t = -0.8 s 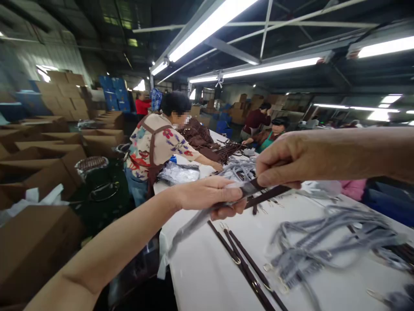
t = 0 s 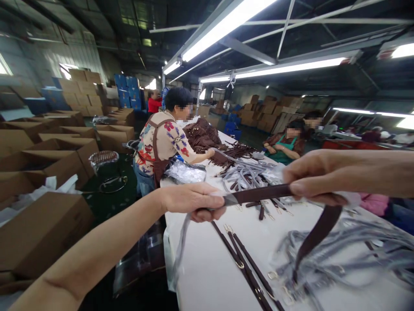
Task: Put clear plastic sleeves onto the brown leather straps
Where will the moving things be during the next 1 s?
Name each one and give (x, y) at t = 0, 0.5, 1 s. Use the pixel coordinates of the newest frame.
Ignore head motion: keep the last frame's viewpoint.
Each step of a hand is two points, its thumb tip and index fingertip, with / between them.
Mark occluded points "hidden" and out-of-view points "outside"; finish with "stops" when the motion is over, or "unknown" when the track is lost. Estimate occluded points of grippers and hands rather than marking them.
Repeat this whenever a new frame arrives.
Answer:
brown leather strap: (281, 191) (310, 211) (261, 197)
clear plastic sleeve: (184, 232) (203, 242) (189, 229)
left hand: (232, 202)/(216, 218) (260, 204)/(242, 226) (226, 207)/(218, 228)
right hand: (284, 194)/(312, 208) (259, 203)/(269, 208) (314, 196)/(334, 202)

